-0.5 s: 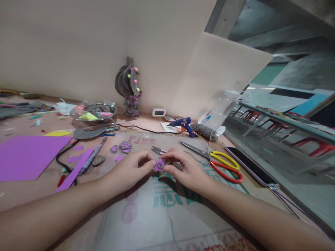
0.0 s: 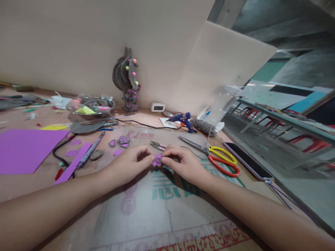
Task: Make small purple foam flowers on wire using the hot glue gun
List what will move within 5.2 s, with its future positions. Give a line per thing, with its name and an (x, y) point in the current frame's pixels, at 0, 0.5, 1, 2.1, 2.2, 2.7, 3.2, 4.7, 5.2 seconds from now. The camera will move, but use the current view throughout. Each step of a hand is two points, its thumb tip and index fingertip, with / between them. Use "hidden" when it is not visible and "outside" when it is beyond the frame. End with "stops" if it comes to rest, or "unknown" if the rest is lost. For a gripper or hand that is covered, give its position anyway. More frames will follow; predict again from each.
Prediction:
smartphone in purple case: (248, 161) (248, 161) (248, 161) (225, 160) (231, 169) stops
right hand: (161, 159)/(161, 162) (163, 155)/(161, 162) (224, 152)/(219, 143) (226, 169)/(229, 148) (239, 165)/(236, 152) (257, 161)/(244, 152) (178, 178)/(178, 150) (167, 158)/(167, 158) (207, 150)/(209, 136)

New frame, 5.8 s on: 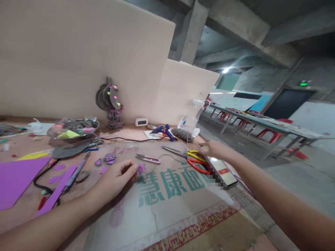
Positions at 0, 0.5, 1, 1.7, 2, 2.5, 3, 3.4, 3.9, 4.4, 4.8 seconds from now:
smartphone in purple case: (221, 170) (220, 165) (216, 161) stops
left hand: (139, 164)/(134, 177) (138, 163)/(133, 176) (135, 162)/(133, 173) (136, 167)/(133, 176) (137, 167)/(136, 177) (139, 167)/(142, 164) (134, 158)/(139, 158) (132, 156)/(131, 170) (140, 170)/(143, 171) (136, 161)/(138, 165) (127, 153)/(127, 163)
right hand: (198, 151)/(198, 146) (193, 145)/(194, 141) (141, 176)/(139, 155) (143, 168)/(144, 170) (142, 170)/(142, 173) (143, 167)/(142, 171) (142, 166)/(143, 170) (143, 165)/(145, 171) (145, 161)/(146, 165) stops

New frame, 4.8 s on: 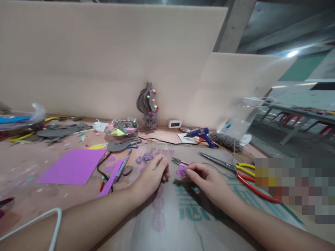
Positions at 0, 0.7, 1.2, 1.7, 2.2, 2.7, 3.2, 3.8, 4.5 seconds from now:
purple foam flower: (182, 172) (181, 176) (178, 171) (180, 175) (182, 179) (179, 173) (178, 172) (174, 165) (176, 165)
pink thread snips: (183, 163) (183, 163) (183, 163) (183, 163) (183, 163) (184, 165) (210, 137) (194, 199) (192, 171)
strand of gray twine: hidden hidden (188, 178) (193, 176) (197, 175) (202, 173) (202, 173) (202, 173) hidden
left hand: (168, 158)/(168, 169) (179, 172)/(182, 177) (176, 167)/(174, 174) (179, 171)/(178, 177) (180, 174)/(179, 182) (178, 169)/(177, 177) (178, 167)/(176, 175) (175, 162)/(171, 168) (176, 161)/(172, 169)
right hand: (185, 171)/(186, 177) (185, 174)/(185, 180) (192, 170)/(194, 174) (189, 172)/(179, 160) (187, 172)/(182, 169) (191, 169)/(187, 163) (213, 144)/(210, 141) (194, 205)/(186, 192) (196, 178)/(188, 169)

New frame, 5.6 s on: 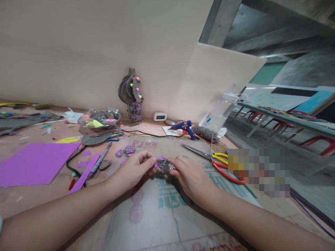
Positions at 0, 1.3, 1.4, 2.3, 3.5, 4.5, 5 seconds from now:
purple foam flower: (159, 162) (160, 165) (161, 166) (162, 164) (161, 161) (156, 153) (156, 155)
pink thread snips: (169, 167) (179, 155) stops
left hand: (157, 157)/(155, 166) (160, 160)/(156, 168) (160, 161)/(157, 168) (162, 164)/(159, 173) (160, 162)/(156, 172) (155, 152)/(152, 162) (154, 154)/(152, 164)
right hand: (171, 171)/(166, 163) (162, 171)/(161, 157) (162, 171)/(161, 165) (164, 165)/(167, 172) (181, 149)/(181, 151) (186, 142)/(190, 148) unknown

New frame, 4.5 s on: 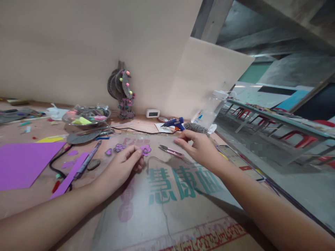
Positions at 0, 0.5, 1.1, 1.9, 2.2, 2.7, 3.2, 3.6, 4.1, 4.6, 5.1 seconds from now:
purple foam flower: (146, 150) (147, 152) (148, 153) (151, 160) (151, 160) (152, 160) (149, 155) stops
blue hot glue gun: (176, 123) (176, 123) (176, 123) (176, 123) (176, 123) (176, 123) (176, 123) (176, 123) (176, 123) (176, 123) (188, 118)
left hand: (146, 149)/(143, 159) (145, 151)/(143, 161) (146, 153)/(143, 164) (147, 160)/(144, 169) (148, 161)/(145, 170) (149, 159)/(146, 167) (149, 155)/(147, 160) stops

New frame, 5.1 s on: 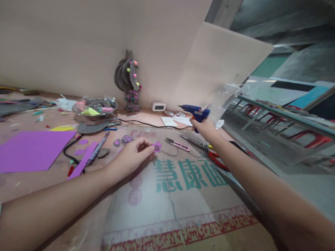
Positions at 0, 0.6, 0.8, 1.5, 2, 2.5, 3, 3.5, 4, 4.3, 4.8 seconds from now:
blue hot glue gun: (197, 112) (187, 151) (187, 150) (185, 151) (185, 151) (185, 151) (185, 152) (204, 121) (184, 118) stops
right hand: (191, 120)/(191, 122) (180, 157)/(182, 158) (180, 156)/(181, 155) (179, 157)/(178, 153) (178, 157)/(178, 153) (178, 157)/(177, 152) (179, 158)/(181, 156) (197, 126)/(191, 130) (181, 121)/(184, 122) (191, 121)/(196, 115) (173, 149)/(173, 151)

